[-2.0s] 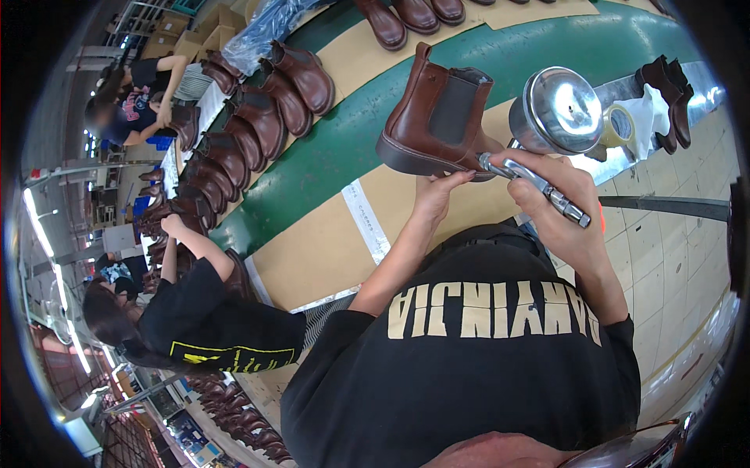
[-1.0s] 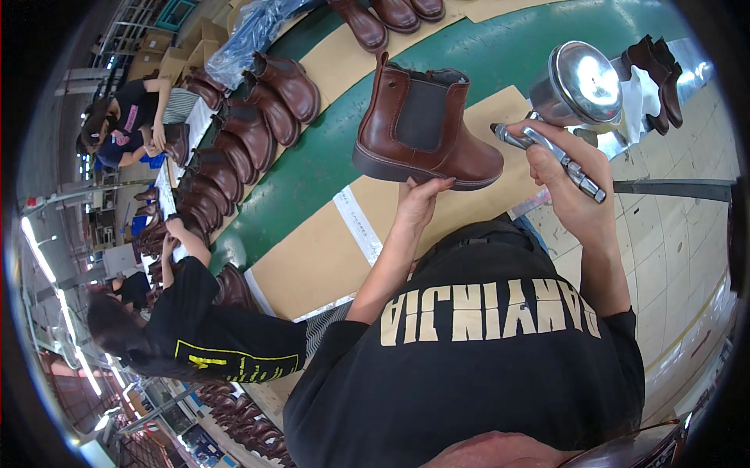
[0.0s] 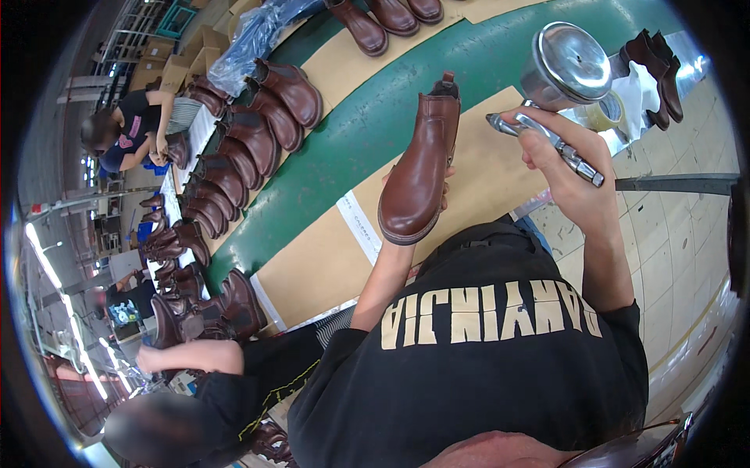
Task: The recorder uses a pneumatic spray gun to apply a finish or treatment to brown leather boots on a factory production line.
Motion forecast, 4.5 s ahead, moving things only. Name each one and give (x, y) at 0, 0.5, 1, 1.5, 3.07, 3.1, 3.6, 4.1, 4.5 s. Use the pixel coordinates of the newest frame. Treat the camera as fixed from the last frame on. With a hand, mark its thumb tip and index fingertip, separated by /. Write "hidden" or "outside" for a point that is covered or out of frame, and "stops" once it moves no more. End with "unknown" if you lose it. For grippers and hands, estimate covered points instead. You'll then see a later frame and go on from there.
metal spray gun with cup: (551, 115) (557, 121) (550, 123) (544, 149) (536, 175) (535, 176) (559, 141) (569, 114) (548, 143)
left hand: (403, 171)/(432, 160) (409, 172)/(450, 170) (405, 172)/(450, 173) (405, 171)/(451, 170) (413, 177)/(448, 181) (413, 177)/(447, 182) (400, 177)/(451, 197) (400, 181)/(453, 191) (415, 175)/(443, 168)
right hand: (525, 138)/(516, 120) (531, 145)/(522, 127) (520, 150)/(515, 127) (514, 182)/(509, 157) (508, 206)/(506, 184) (508, 207)/(506, 184) (525, 172)/(519, 145) (548, 132)/(535, 114) (525, 170)/(513, 149)

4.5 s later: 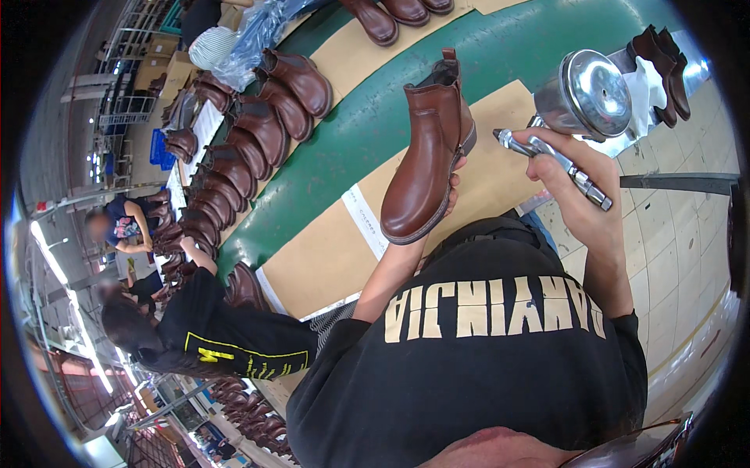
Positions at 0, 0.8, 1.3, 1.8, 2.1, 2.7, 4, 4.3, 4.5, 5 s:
brown leather ankle boot: (428, 152) (424, 151) (436, 146) (431, 138) (425, 134) (416, 132) (409, 134) (356, 136) (365, 150) (397, 125)
metal spray gun with cup: (560, 133) (540, 170) (565, 143) (578, 143) (573, 149) (552, 177) (557, 168) (558, 169) (548, 168) (539, 168)
left hand: (425, 165)/(453, 158) (425, 164)/(452, 159) (400, 165)/(422, 149) (415, 172)/(424, 155) (426, 174)/(421, 153) (434, 176)/(416, 156) (394, 166)/(391, 146) (346, 175)/(377, 132) (346, 183)/(384, 140) (414, 183)/(398, 145)
right hand: (538, 160)/(525, 139) (518, 195)/(512, 176) (535, 170)/(524, 147) (556, 162)/(546, 142) (549, 173)/(540, 151) (525, 206)/(518, 183) (540, 190)/(528, 172) (540, 189)/(527, 173) (532, 189)/(520, 172) (520, 191)/(507, 171)

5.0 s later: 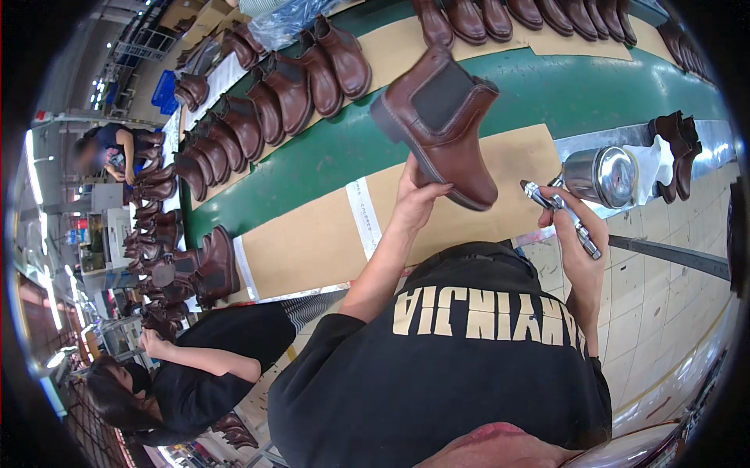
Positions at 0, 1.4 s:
metal spray gun with cup: (575, 198) (555, 181)
left hand: (443, 185)/(433, 146) (458, 175)/(422, 146)
right hand: (555, 214)/(546, 194) (530, 204)/(523, 180)

